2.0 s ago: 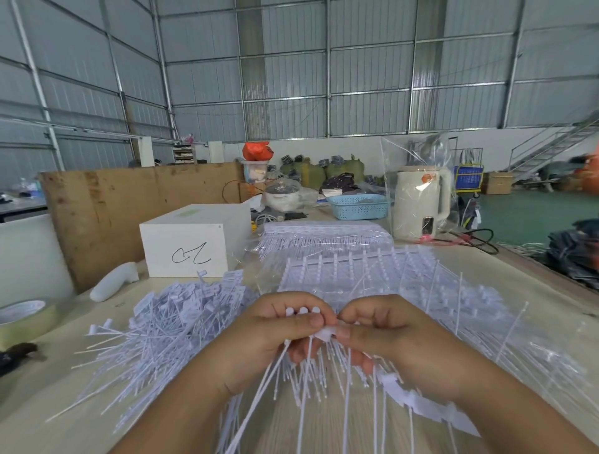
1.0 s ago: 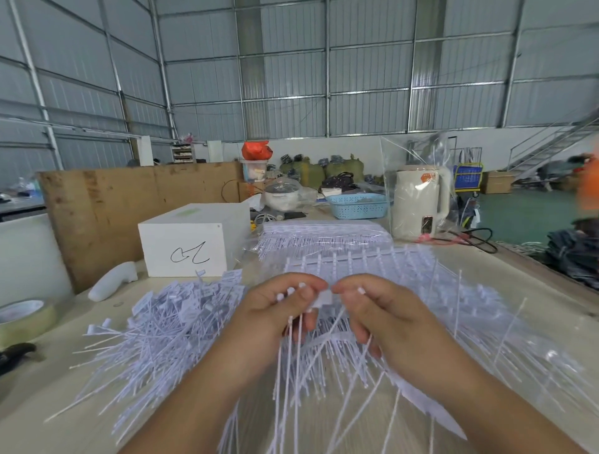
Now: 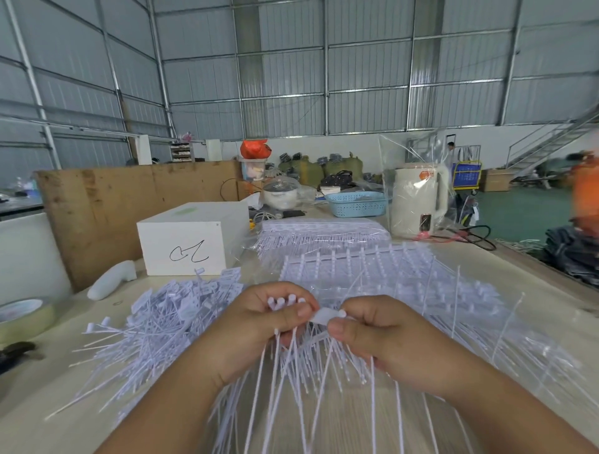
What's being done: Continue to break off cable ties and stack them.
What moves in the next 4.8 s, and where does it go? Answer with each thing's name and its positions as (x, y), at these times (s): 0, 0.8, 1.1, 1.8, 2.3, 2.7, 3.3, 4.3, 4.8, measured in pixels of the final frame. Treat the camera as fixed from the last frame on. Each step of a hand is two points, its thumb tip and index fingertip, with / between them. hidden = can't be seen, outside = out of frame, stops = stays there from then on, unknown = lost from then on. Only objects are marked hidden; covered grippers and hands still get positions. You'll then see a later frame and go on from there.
bunch of separated white cable ties: (285, 326) (297, 344) (297, 347) (302, 317) (296, 325) (285, 313) (288, 342) (297, 310) (293, 326)
strip of white cable ties: (384, 360) (383, 369) (383, 369) (379, 341) (374, 359) (371, 344) (369, 362) (368, 340) (366, 345)
left hand: (314, 310)/(323, 313) (327, 345)/(349, 324) (331, 351)/(352, 331) (327, 288)/(332, 295) (334, 313)/(332, 306) (310, 301)/(313, 296) (325, 337)/(339, 331) (322, 284)/(326, 285) (321, 316)/(329, 307)
right hand: (325, 323)/(358, 348) (315, 336)/(315, 306) (318, 331)/(314, 315) (324, 299)/(354, 323) (303, 337)/(312, 274) (311, 340)/(326, 258) (316, 337)/(312, 289) (319, 313)/(322, 272) (317, 333)/(325, 260)

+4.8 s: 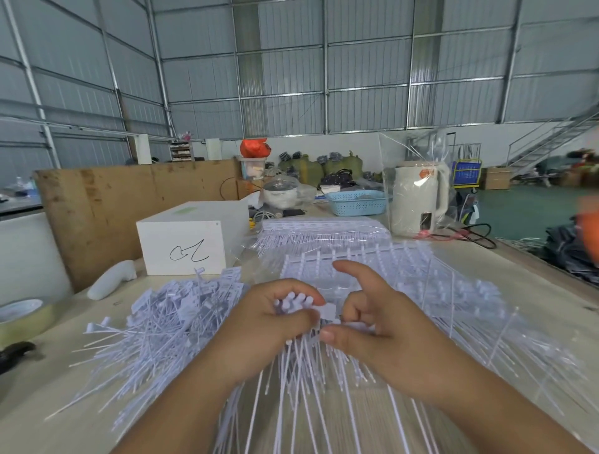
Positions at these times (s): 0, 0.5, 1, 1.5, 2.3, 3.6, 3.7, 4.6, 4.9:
bunch of separated white cable ties: (294, 326) (299, 356) (300, 357) (294, 352) (288, 331) (294, 323) (293, 327) (301, 348) (295, 362)
strip of white cable ties: (367, 344) (368, 369) (371, 369) (363, 359) (358, 342) (355, 333) (353, 337) (361, 351) (354, 362)
left hand: (321, 315)/(329, 307) (331, 366)/(348, 350) (332, 365)/(350, 347) (325, 372)/(335, 347) (326, 333)/(321, 326) (334, 311)/(328, 299) (328, 317)/(331, 307) (330, 356)/(341, 332) (324, 372)/(343, 351)
right hand: (318, 333)/(325, 259) (310, 364)/(309, 269) (316, 372)/(315, 287) (318, 351)/(319, 291) (324, 347)/(349, 353) (328, 325)/(326, 265) (327, 330)/(324, 269) (315, 349)/(323, 359) (311, 371)/(333, 377)

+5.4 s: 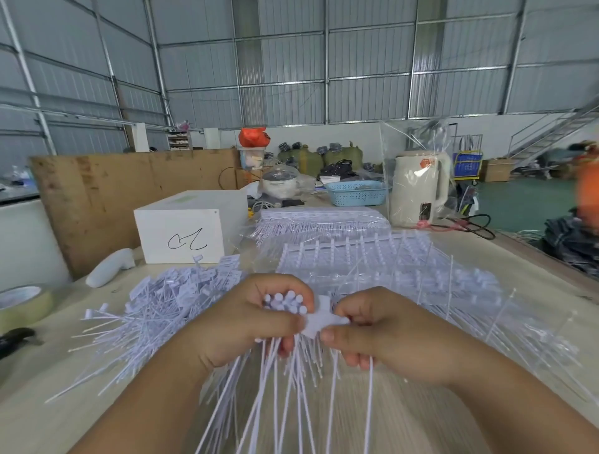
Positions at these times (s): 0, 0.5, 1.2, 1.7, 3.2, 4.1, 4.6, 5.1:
bunch of separated white cable ties: (284, 326) (291, 306) (295, 334) (295, 344) (302, 315) (305, 319) (310, 309) (319, 314)
strip of white cable ties: (344, 332) (378, 262) (352, 333) (349, 342) (354, 292) (341, 305) hidden hidden
left hand: (310, 332)/(314, 319) (333, 297)/(312, 288) (337, 353)/(332, 331) (330, 356)/(346, 337) (334, 311)/(338, 305) (328, 322)/(343, 292) (322, 299)/(337, 285) (329, 268)/(338, 272)
right hand: (317, 332)/(339, 349) (362, 245)/(366, 276) (323, 347)/(310, 302) (320, 364)/(313, 317) (326, 284)/(340, 287) (319, 297)/(309, 284) (297, 278)/(278, 288) (274, 360)/(265, 345)

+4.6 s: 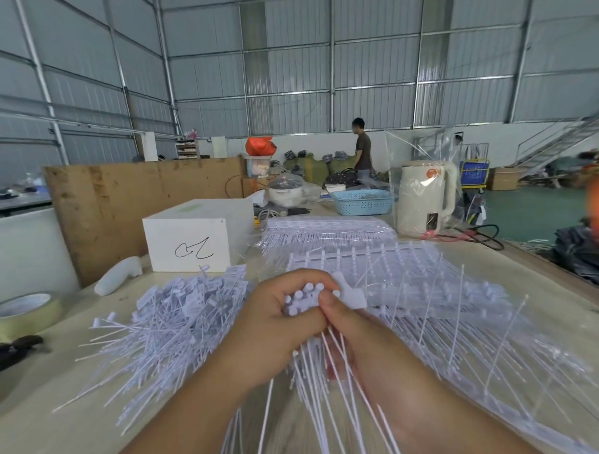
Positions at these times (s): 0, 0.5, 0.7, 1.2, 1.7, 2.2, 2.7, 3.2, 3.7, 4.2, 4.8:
bunch of separated white cable ties: (316, 323) (326, 328) (336, 325) (416, 280) (416, 270) (390, 275) (286, 237) (206, 260) (194, 268) (202, 298) hidden
long strip of white cable ties: (454, 370) (454, 370) (454, 370) (454, 370) (454, 370) (454, 370) (454, 370) (454, 370) (454, 370) (453, 372) (438, 331)
left hand: (329, 313)/(344, 299) (336, 282)/(346, 286) (329, 277)/(342, 256) (409, 401)/(373, 286) (383, 316)/(365, 281) (379, 349)/(370, 344) (298, 256)/(309, 260) (221, 268)/(223, 273) (202, 277)/(200, 288) (223, 284)/(204, 294) (285, 268)/(301, 303)
right hand: (304, 291)/(284, 300) (281, 376)/(272, 360) (282, 351)/(300, 365) (375, 255)/(359, 288) (373, 243)/(370, 290) (361, 252)/(341, 284) (333, 273)/(324, 300) (309, 360)/(311, 331) (319, 360)/(323, 351) (369, 317)/(361, 310) (385, 280)/(387, 303)

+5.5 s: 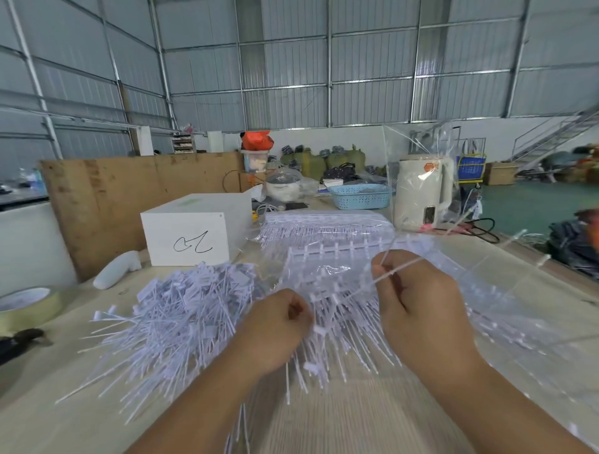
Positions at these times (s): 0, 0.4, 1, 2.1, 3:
long strip of white cable ties: (412, 295) (393, 295) (370, 297) (356, 320) (374, 342)
left hand: (307, 311)/(310, 317) (284, 303)/(295, 306) (285, 301)/(291, 302) (359, 322)/(348, 344) (337, 291)/(306, 320)
right hand: (379, 265)/(377, 285) (363, 273)/(358, 287) (358, 280)/(351, 295) (349, 306)/(344, 317) (378, 344)/(371, 345)

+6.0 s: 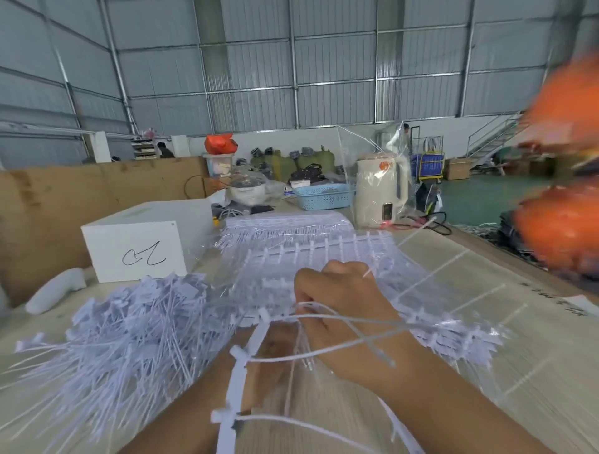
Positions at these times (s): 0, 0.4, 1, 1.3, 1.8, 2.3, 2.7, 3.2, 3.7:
long strip of white cable ties: hidden (293, 324) (277, 297) (260, 289) (270, 300) (271, 306) (260, 294) (244, 272) (235, 268)

